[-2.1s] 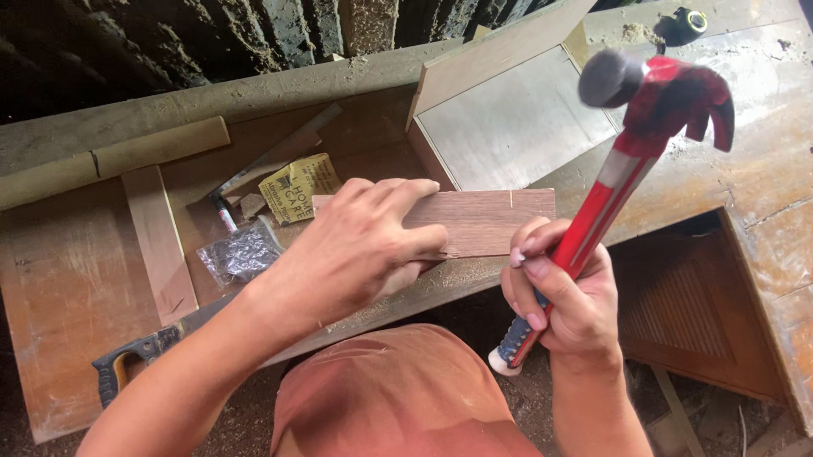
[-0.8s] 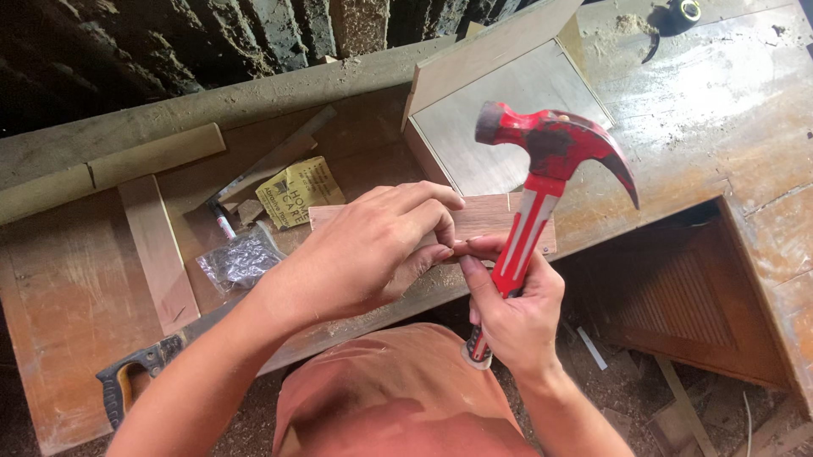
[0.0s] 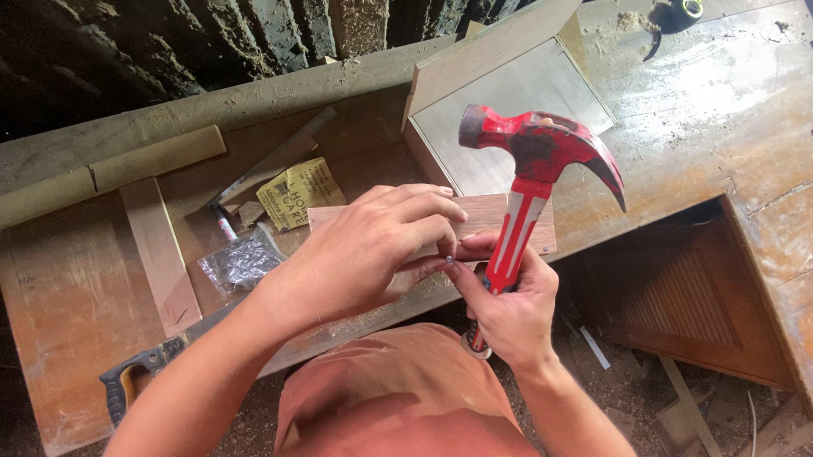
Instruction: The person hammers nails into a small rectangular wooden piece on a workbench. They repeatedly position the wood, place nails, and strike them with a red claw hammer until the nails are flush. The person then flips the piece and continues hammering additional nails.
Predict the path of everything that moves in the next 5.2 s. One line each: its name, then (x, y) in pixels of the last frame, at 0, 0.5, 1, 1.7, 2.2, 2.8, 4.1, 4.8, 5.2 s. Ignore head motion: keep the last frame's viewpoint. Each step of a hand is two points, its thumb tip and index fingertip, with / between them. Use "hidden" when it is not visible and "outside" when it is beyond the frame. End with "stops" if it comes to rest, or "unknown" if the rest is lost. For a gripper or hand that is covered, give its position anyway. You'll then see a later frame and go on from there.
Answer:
red claw hammer: (523, 213) (599, 277) (577, 316) (579, 301) (614, 302) (612, 329) (567, 310) (642, 283) (581, 203)
small steel nail: (450, 260) (453, 260) hidden hidden (452, 270) (452, 271) hidden (449, 274) (449, 278)
left hand: (446, 273)/(443, 251) (448, 270)/(450, 250) (445, 274)/(448, 252) (435, 281)/(447, 266) (434, 281)/(446, 266) (439, 281)/(444, 266) (434, 283)/(428, 273) (436, 284)/(431, 271) (436, 292)/(429, 272)
right hand: (450, 267)/(467, 246) (610, 321)/(631, 278) (620, 345)/(619, 286) (614, 334)/(619, 281) (632, 331)/(644, 287) (614, 345)/(632, 296) (596, 346)/(596, 294) (618, 301)/(634, 274) (552, 246)/(563, 228)

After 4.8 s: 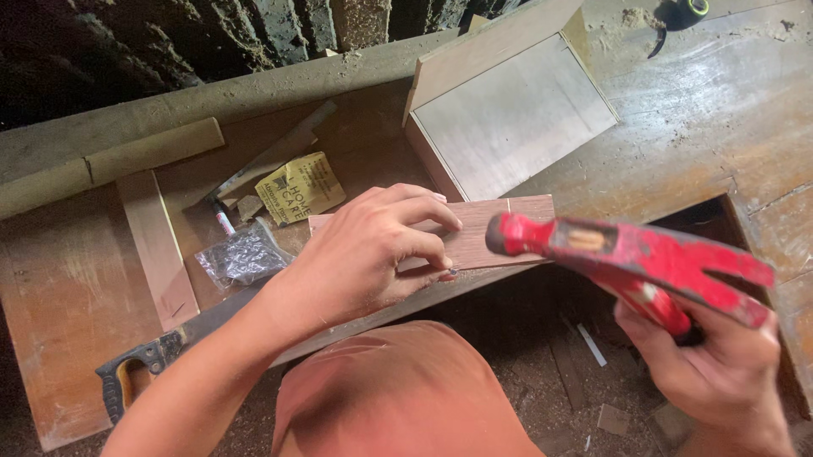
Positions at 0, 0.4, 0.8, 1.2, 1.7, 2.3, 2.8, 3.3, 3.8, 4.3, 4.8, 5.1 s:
red claw hammer: (648, 282) (586, 200) (596, 199) (599, 212) (603, 204) (600, 201) (588, 202) (597, 204) (592, 214) (605, 192) (545, 191) (451, 239)
small rectangular wooden piece: (434, 239) (440, 237) (440, 239) (441, 245) (443, 247) (444, 244) (442, 246) (443, 242) (443, 247) (433, 223) (355, 218) (300, 244)
wide plywood panel: hidden hidden hidden hidden hidden hidden hidden hidden hidden (479, 259) (404, 262) hidden
small steel nail: (453, 270) (454, 275) (454, 275) (454, 275) (454, 275) (454, 275) (454, 275) (454, 275) (454, 275) (448, 254) (339, 257) (262, 280)
left hand: (440, 281)/(436, 268) (440, 289)/(433, 268) (438, 283)/(447, 240) (436, 289)/(450, 239) (436, 288)/(453, 242) (437, 286)/(465, 227) (437, 285)/(469, 215) (441, 286)/(478, 223) (439, 288)/(471, 233) (430, 264)/(462, 203) (343, 265)/(370, 180) (333, 291)/(323, 188)
right hand: (624, 300)/(640, 273) (556, 243)/(567, 225) (557, 247)/(568, 228) (532, 294)/(586, 207) (530, 286)/(558, 212) (528, 281)/(561, 206) (525, 287)/(545, 203) (528, 284)/(552, 201) (526, 292)/(552, 215) (527, 259)/(549, 215) (468, 253)/(475, 230) (416, 286)/(425, 264)

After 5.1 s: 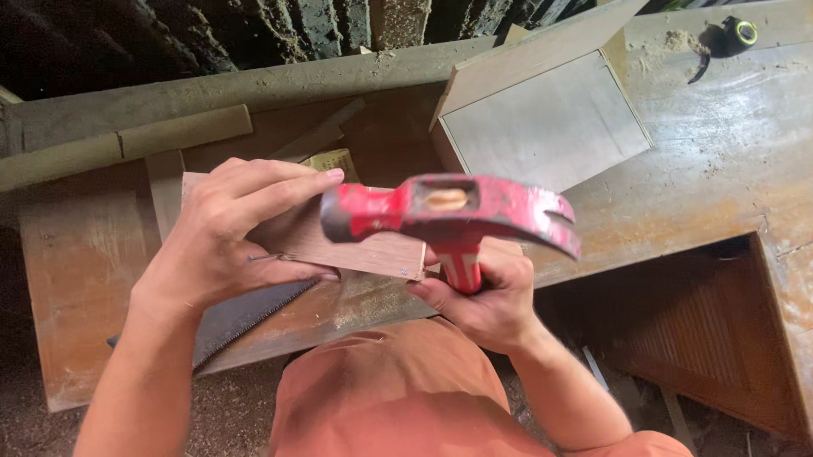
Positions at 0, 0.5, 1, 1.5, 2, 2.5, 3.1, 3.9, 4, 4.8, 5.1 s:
red claw hammer: (457, 241) (490, 257) (506, 261) (519, 219) (521, 214) (548, 215) (594, 203) (585, 207) (579, 210) (584, 336) (527, 310)
small rectangular wooden piece: (305, 228) (300, 227) (319, 225) (338, 233) (336, 230) (350, 230) (417, 232) (425, 232) (424, 235) (422, 224) (422, 221)
small steel nail: (262, 258) (246, 260) (269, 255) (290, 264) (293, 262) (310, 265) (417, 265) (437, 258) stops
left hand: (332, 279)/(333, 175) (319, 282)/(320, 183) (336, 278)/(343, 177) (347, 286)/(369, 190) (350, 281)/(364, 187) (363, 282)/(382, 189) (405, 277)/(435, 220) (413, 269)/(438, 214) (413, 269)/(436, 217) (404, 270)/(427, 213) (405, 267)/(429, 213)
right hand: (416, 285)/(428, 264) (412, 292)/(451, 298) (426, 287)/(466, 297) (440, 307)/(465, 212) (441, 298)/(465, 203) (463, 302)/(490, 199) (524, 280)/(542, 196) (536, 274)/(558, 202) (530, 274)/(547, 197) (615, 355)/(621, 294) (581, 363)/(564, 290)

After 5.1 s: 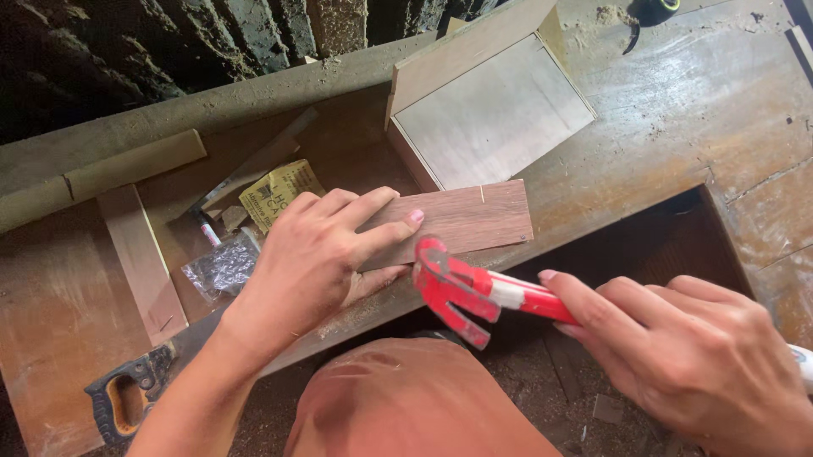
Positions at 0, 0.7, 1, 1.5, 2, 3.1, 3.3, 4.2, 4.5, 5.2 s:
red claw hammer: (521, 297) (515, 311) (602, 299) (588, 294) (573, 202) (584, 201) (589, 203) (587, 217) (598, 188) (587, 126)
small rectangular wooden piece: (409, 228) (410, 231) (408, 232) (405, 234) (414, 235) (419, 223) (418, 222) (407, 212) (386, 172) (356, 185)
wide plywood panel: hidden hidden hidden hidden hidden (408, 260) (408, 260) (412, 259) (419, 246) (434, 196)
small steel nail: (429, 262) (429, 262) (429, 262) (429, 262) (429, 262) (440, 254) (440, 252) (418, 237) (373, 196) (351, 181)
left hand: (399, 275)/(414, 219) (400, 276)/(414, 218) (402, 278)/(413, 221) (401, 276)/(414, 223) (405, 282)/(403, 191) (374, 270)/(308, 177) (376, 272)/(329, 199) (349, 254)/(313, 190) (288, 233)/(269, 172) (280, 205)/(282, 194)
right hand: (577, 337)/(552, 273) (562, 345)/(550, 290) (616, 331)/(630, 287) (584, 323)/(590, 291) (511, 251)/(529, 209) (520, 244)/(527, 222) (519, 243)/(524, 219) (510, 242)/(523, 217) (521, 224)/(539, 199) (533, 143)/(545, 136)

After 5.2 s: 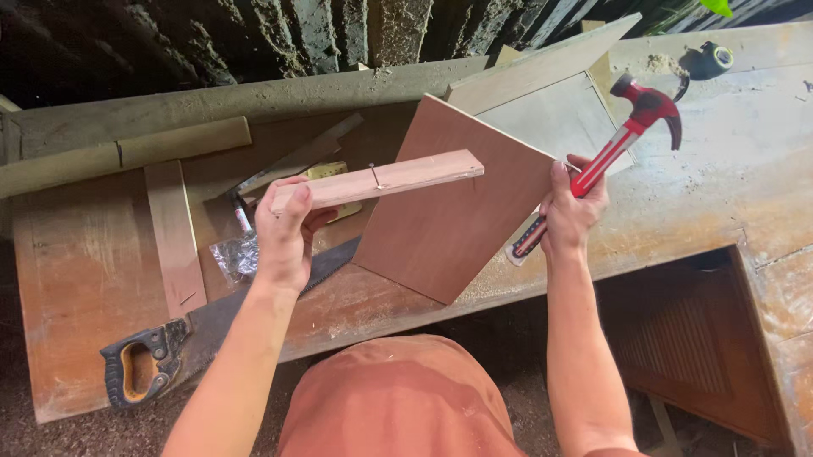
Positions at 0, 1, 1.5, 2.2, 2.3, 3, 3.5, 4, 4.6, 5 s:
red claw hammer: (612, 152) (550, 166) (412, 211) (487, 242) (484, 240) (598, 261) (583, 213) (516, 255) (440, 276) (450, 266)
small rectangular wooden piece: (379, 180) (374, 190) (339, 228) (346, 228) (349, 230) (362, 238) (366, 247) (372, 252) (362, 260) (350, 266)
wide plywood panel: (451, 203) (419, 239) (408, 221) (422, 229) (425, 228) (499, 225) (516, 175) (510, 167) stops
small steel nail: (375, 175) (381, 195) hidden hidden hidden hidden hidden hidden hidden hidden
left hand: (304, 189)/(306, 180) (336, 213)/(314, 192) (328, 262)/(288, 245) (339, 278)/(322, 245) (347, 278)/(334, 244) (355, 279)/(351, 253) (387, 269)/(355, 257) (372, 281)/(348, 244) (355, 284)/(345, 262) (346, 295)/(342, 268)
right hand: (556, 163)/(569, 158) (513, 185)/(521, 175) (385, 246)/(399, 224) (455, 249)/(473, 260) (450, 248)/(466, 263) (551, 251)/(564, 265) (558, 204)/(556, 214) (504, 262)/(502, 271) (444, 292)/(446, 281) (447, 277)/(451, 279)

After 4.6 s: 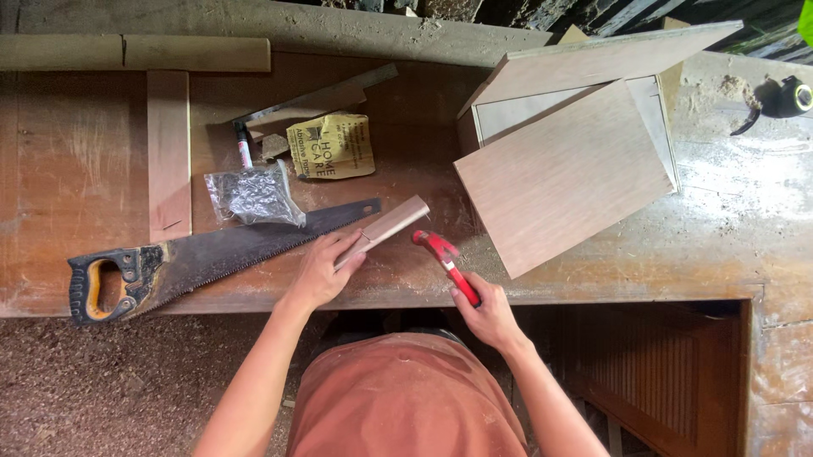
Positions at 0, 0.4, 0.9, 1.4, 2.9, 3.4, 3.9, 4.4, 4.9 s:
red claw hammer: (453, 272) (466, 263) (455, 266) (450, 256) (455, 263) (454, 264) (463, 266) (464, 270) (462, 272)
small rectangular wooden piece: (375, 234) (361, 237) (361, 239) (361, 237) (363, 250) (356, 246) (364, 248) (370, 264) (370, 262)
left hand: (362, 257)/(357, 231) (350, 266)/(352, 237) (347, 266)/(355, 239) (348, 267)/(355, 243) (345, 260)/(349, 253) (345, 252)/(326, 229) (391, 259)/(378, 213) (394, 283)/(386, 229) (389, 278)/(354, 235)
right hand: (454, 290)/(458, 279) (460, 274)/(463, 277) (451, 275)/(455, 274) (449, 266)/(456, 270) (450, 269)/(444, 278) (450, 269)/(447, 278) (459, 275)/(455, 281) (461, 282)/(461, 289) (459, 284)/(459, 288)

